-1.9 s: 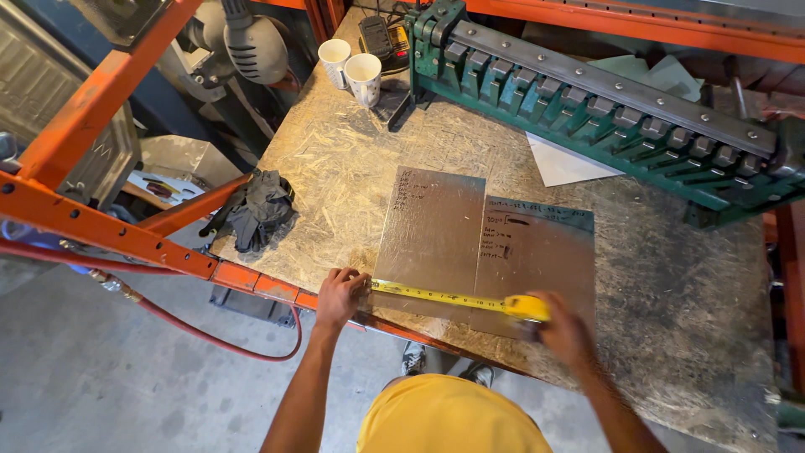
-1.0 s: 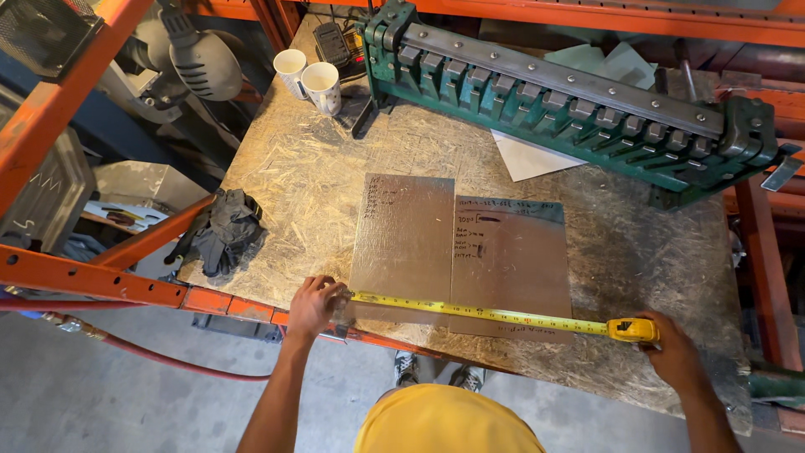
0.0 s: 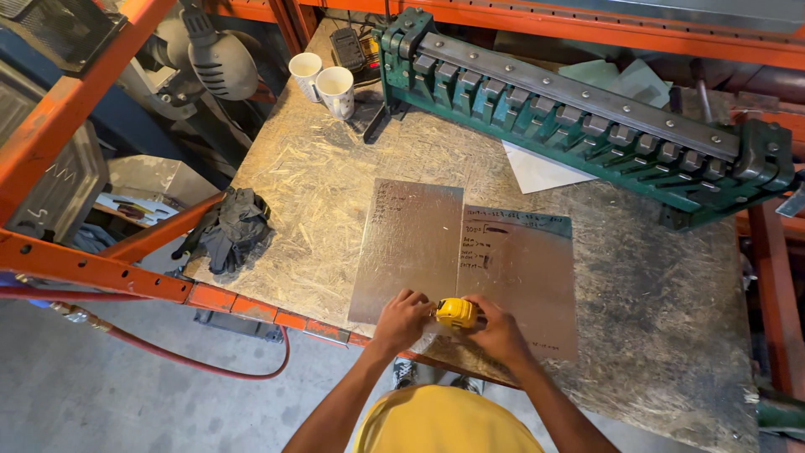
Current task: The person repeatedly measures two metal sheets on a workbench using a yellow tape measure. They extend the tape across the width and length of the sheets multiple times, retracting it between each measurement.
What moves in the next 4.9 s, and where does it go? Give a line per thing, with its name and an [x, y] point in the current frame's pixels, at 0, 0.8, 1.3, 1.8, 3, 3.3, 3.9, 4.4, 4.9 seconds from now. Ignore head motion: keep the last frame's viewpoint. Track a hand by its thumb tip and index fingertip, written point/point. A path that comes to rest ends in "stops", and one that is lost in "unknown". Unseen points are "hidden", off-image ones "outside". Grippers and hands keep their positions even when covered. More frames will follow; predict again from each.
yellow tape measure: [457, 312] [470, 241] [589, 245] [619, 259] [480, 254] [493, 284] [495, 299] stops
left hand: [430, 318]/[433, 313] [362, 231]/[363, 224] [362, 225]/[361, 218] [366, 224]/[364, 219] [451, 257]/[453, 251] [467, 293]/[468, 293] [463, 299]/[463, 297] [396, 275]/[390, 254] [397, 275]/[391, 253]
right hand: [456, 332]/[460, 297] [470, 255]/[469, 225] [595, 259]/[596, 233] [625, 279]/[632, 250] [487, 269]/[485, 240] [502, 307]/[507, 271] [515, 306]/[518, 292] [540, 306]/[556, 286] [544, 305]/[556, 287]

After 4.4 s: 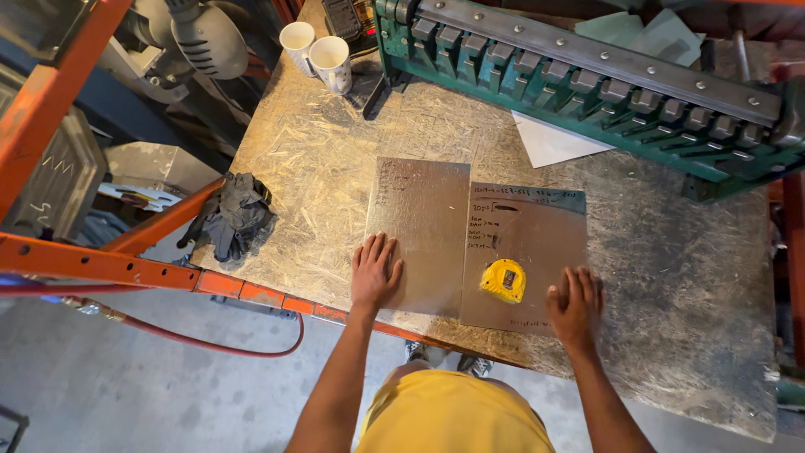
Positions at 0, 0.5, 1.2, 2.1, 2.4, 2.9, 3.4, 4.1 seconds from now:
yellow tape measure: [503, 281] [503, 281] [503, 281] [503, 281] [503, 281] [497, 286] [472, 296] [509, 292]
left hand: [401, 261]/[395, 239] [403, 260]/[396, 238] [404, 259]/[397, 236] [403, 261]/[397, 239] [400, 267]/[398, 242] [439, 295]/[448, 284] [458, 317]/[457, 292] [358, 291]/[360, 275]
right hand: [551, 289]/[569, 268] [555, 288]/[568, 269] [557, 288]/[569, 269] [556, 288]/[568, 269] [509, 292]/[525, 260] [494, 311]/[501, 265] [478, 320]/[465, 284] [520, 314]/[499, 279]

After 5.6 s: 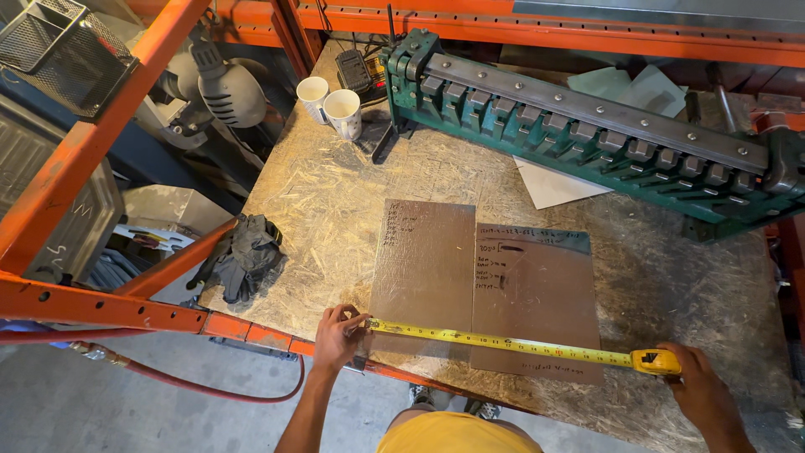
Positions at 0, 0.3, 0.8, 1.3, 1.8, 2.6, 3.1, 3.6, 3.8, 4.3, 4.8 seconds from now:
yellow tape measure: [657, 362] [645, 364] [543, 346] [510, 346] [518, 296] [644, 305] [642, 309] [608, 304] [551, 312] [526, 330] [510, 353]
left hand: [366, 329]/[368, 313] [362, 327]/[370, 317] [420, 333]/[425, 311] [482, 352]/[488, 338] [467, 295]/[471, 287] [474, 284]/[475, 277] [474, 285]/[476, 276] [478, 292]/[480, 282] [504, 313]/[503, 302] [496, 333]/[503, 325] [482, 364]/[488, 349]
right hand: [670, 385]/[660, 345] [650, 385]/[647, 350] [549, 365]/[548, 329] [516, 370]/[516, 330] [521, 322]/[523, 278] [648, 324]/[652, 289] [643, 327]/[651, 294] [616, 322]/[613, 289] [571, 330]/[557, 297] [528, 352]/[533, 318] [513, 380]/[516, 339]

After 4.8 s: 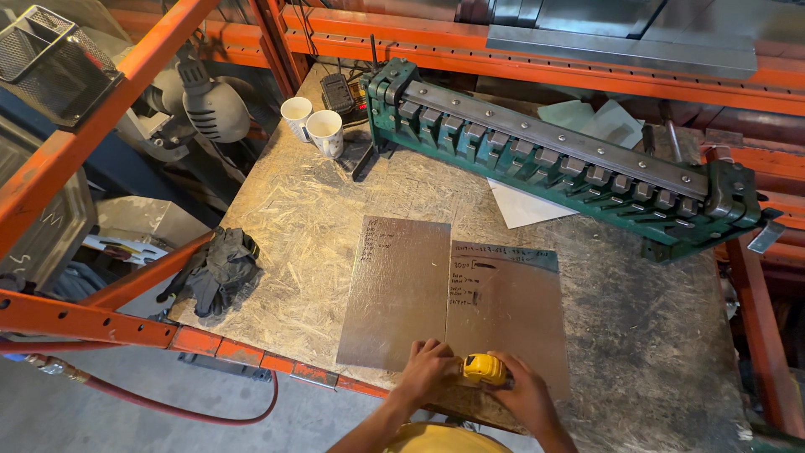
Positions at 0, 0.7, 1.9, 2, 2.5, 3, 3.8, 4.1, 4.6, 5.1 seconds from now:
yellow tape measure: [484, 369] [583, 386] [619, 393] [590, 388] [481, 376] [450, 357] stops
left hand: [457, 379]/[463, 364] [458, 381]/[462, 367] [457, 381]/[462, 366] [456, 382]/[460, 366] [454, 388]/[462, 369] [425, 374]/[432, 370] [397, 335]/[392, 311] stops
right hand: [487, 395]/[490, 354] [585, 410]/[586, 373] [630, 415]/[629, 380] [601, 411]/[599, 378] [499, 398]/[488, 365] [456, 375]/[467, 341] [516, 350]/[523, 327] [517, 349]/[524, 327] [517, 349]/[524, 327] [525, 346]/[523, 328]

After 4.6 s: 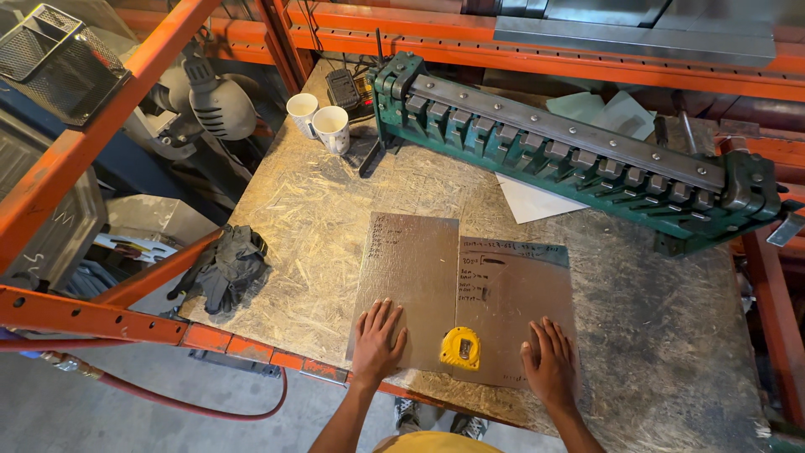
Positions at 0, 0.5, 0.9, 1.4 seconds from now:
left hand: [405, 331]/[401, 307] [405, 331]/[401, 307] [404, 342]/[412, 334] [438, 377]/[441, 360]
right hand: [527, 345]/[533, 323] [535, 342]/[532, 324] [511, 341]/[511, 322] [461, 372]/[468, 321]

